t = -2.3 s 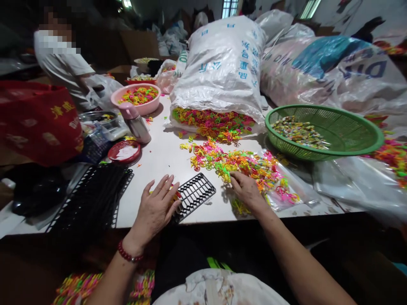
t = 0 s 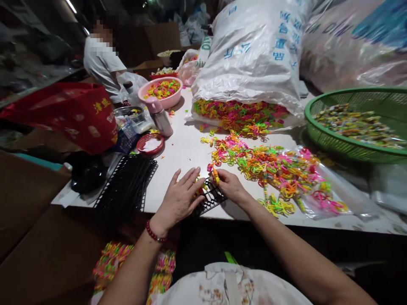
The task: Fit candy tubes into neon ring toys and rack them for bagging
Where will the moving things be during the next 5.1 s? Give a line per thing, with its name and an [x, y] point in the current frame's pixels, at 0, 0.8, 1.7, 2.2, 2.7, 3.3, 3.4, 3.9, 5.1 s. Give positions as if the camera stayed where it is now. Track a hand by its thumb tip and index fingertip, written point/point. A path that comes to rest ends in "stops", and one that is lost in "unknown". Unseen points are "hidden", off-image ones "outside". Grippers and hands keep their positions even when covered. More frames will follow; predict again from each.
black plastic rack: [203, 198] [208, 194] [215, 192] [207, 194] [207, 195] [215, 193] [215, 193] [214, 191] [207, 195]
orange and yellow ring toys: [214, 175] [209, 188] hidden hidden hidden hidden hidden hidden hidden
yellow and green ring toys: hidden hidden [242, 171] [211, 179] [212, 186] hidden hidden hidden hidden
green neon ring toys: hidden hidden hidden hidden hidden [257, 164] [252, 164] [263, 154] [213, 182]
left hand: [202, 195]/[206, 179] [209, 196]/[212, 177] [211, 198]/[210, 171] [211, 199]/[209, 171] [215, 198]/[218, 178] [216, 199]/[217, 178] [216, 199]/[217, 176] [215, 198]/[216, 174] [216, 198]/[220, 174]
right hand: [212, 178]/[210, 179] [216, 185]/[210, 180] [230, 174]/[231, 174] [211, 182]/[208, 183] [223, 183]/[217, 179] [259, 165]/[258, 170] [256, 163]/[255, 170] [261, 160]/[259, 161] [219, 185]/[211, 181]

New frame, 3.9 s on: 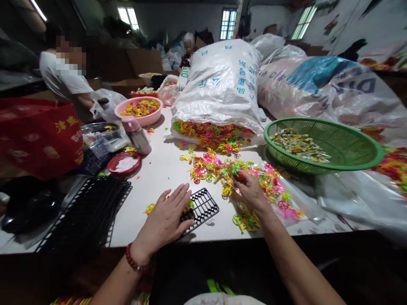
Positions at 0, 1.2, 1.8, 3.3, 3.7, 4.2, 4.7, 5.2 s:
black plastic rack: [191, 212] [184, 217] [192, 215] stops
green neon ring toys: [234, 172] [191, 202] hidden hidden hidden hidden hidden hidden
green and yellow ring toys: hidden hidden [222, 174] [208, 183] [200, 192] [203, 189] [196, 195] [197, 198]
left hand: [192, 220]/[193, 194] [194, 219]/[197, 193] [199, 217]/[199, 197] [195, 214]/[198, 194] [193, 215]/[197, 194] [192, 208]/[198, 188] [194, 210]/[200, 187] [199, 212]/[202, 189]
right hand: [233, 178]/[232, 179] [197, 204]/[189, 200] [220, 179]/[220, 180] [200, 190]/[203, 189] [196, 195]/[196, 196] [198, 193]/[198, 194] [200, 197]/[194, 196] [201, 199]/[195, 196]

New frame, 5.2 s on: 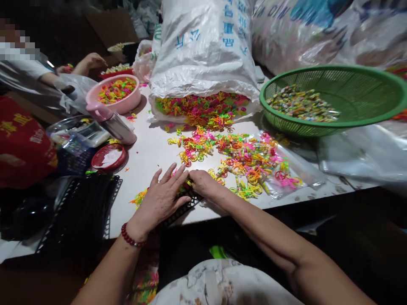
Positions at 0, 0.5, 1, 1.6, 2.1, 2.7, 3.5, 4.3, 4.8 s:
yellow neon ring toys: hidden [215, 174] [205, 166] [197, 163] [198, 162] [193, 169] [192, 178] hidden hidden
red and yellow ring toys: hidden hidden hidden hidden hidden hidden hidden [206, 166] [197, 169]
left hand: [189, 197]/[190, 173] [189, 194]/[191, 173] [190, 194]/[190, 176] [189, 195]/[191, 172] [189, 194]/[190, 174] [189, 194]/[190, 172] [194, 193]/[194, 168] [195, 190]/[196, 170] [195, 190]/[195, 165]
right hand: [192, 182]/[187, 180] [224, 170]/[223, 174] [212, 170]/[209, 169] [192, 172]/[195, 171] [191, 171]/[198, 171] [192, 175]/[190, 175] [201, 177]/[197, 176] [200, 170]/[203, 170] [197, 174]/[192, 169]

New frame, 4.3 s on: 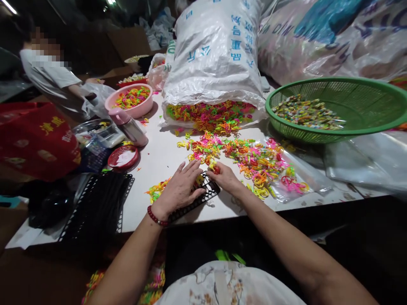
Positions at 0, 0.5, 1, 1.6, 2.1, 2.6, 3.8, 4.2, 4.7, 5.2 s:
black plastic rack: [191, 197] [189, 197] [188, 196] [193, 197] [186, 205] [184, 204] hidden [183, 204] [182, 208] [187, 202]
red and yellow ring toys: [214, 168] [205, 170] [204, 177] hidden hidden hidden hidden hidden hidden hidden
yellow and green ring toys: hidden hidden hidden [246, 198] [244, 197] [235, 185] [236, 153] [219, 170] [209, 180] [205, 176]
left hand: [204, 189]/[206, 170] [204, 189]/[205, 166] [208, 189]/[208, 167] [208, 189]/[209, 171] [201, 200]/[201, 182] [200, 199]/[201, 179] unknown
right hand: [208, 171]/[211, 172] [205, 175]/[200, 170] [206, 179]/[200, 177] [245, 188]/[242, 191] [246, 191]/[243, 194] [236, 174]/[228, 172] [230, 154]/[230, 158] [209, 182]/[212, 175] [207, 188]/[208, 183] [201, 179]/[201, 179]

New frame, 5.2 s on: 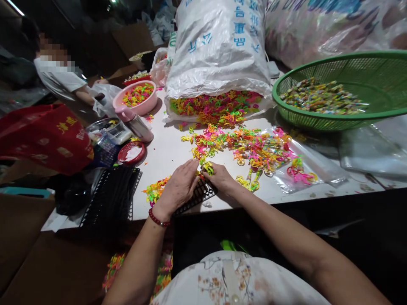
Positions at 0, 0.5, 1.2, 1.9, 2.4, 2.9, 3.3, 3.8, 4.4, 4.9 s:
yellow neon ring toys: [245, 182] [245, 182] [235, 176] [218, 160] [210, 166] [209, 171] hidden hidden hidden hidden
orange and pink ring toys: hidden hidden hidden hidden hidden hidden [258, 164] [242, 174] [187, 197] [178, 203]
left hand: [197, 178]/[201, 161] [204, 184]/[206, 164] [206, 187]/[209, 175] [204, 186]/[207, 169] [205, 187]/[207, 167] [211, 189]/[212, 165] [214, 183]/[213, 159] [199, 169]/[199, 150] [165, 192]/[167, 173] [162, 190]/[163, 171]
right hand: [204, 172]/[203, 172] [208, 178]/[201, 177] [244, 175]/[242, 178] [212, 168]/[216, 168] [209, 170]/[207, 172] [211, 177]/[207, 175] [252, 175]/[255, 174] [235, 181]/[237, 178] [180, 206]/[182, 202] [179, 207]/[174, 204]

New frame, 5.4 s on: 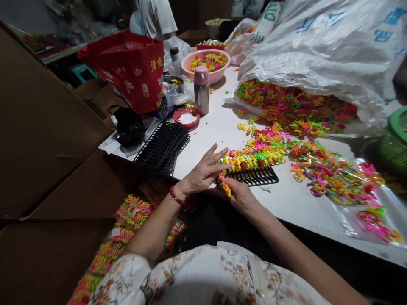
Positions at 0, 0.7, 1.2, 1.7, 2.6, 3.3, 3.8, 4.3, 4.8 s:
black plastic rack: [247, 175] [248, 174] [259, 175] [259, 175] [256, 173] [262, 175] stops
orange and yellow ring toys: hidden hidden hidden [312, 171] [230, 184] [238, 184] hidden hidden hidden
pink and yellow ring toys: hidden hidden hidden hidden hidden hidden [331, 185] [324, 180] [264, 182]
left hand: [220, 173]/[235, 165] [223, 176]/[229, 173] [226, 182]/[231, 161] [237, 180]/[242, 158] [225, 177]/[231, 157] [234, 185]/[249, 171] [235, 186]/[251, 173] [235, 185]/[249, 170] [234, 186]/[245, 166]
right hand: [222, 189]/[221, 190] [227, 190]/[218, 185] [237, 188]/[232, 180] [311, 173]/[307, 174] [229, 186]/[224, 184] [263, 189]/[258, 180] [332, 186]/[325, 188] [329, 183]/[323, 181] [255, 184]/[253, 182]

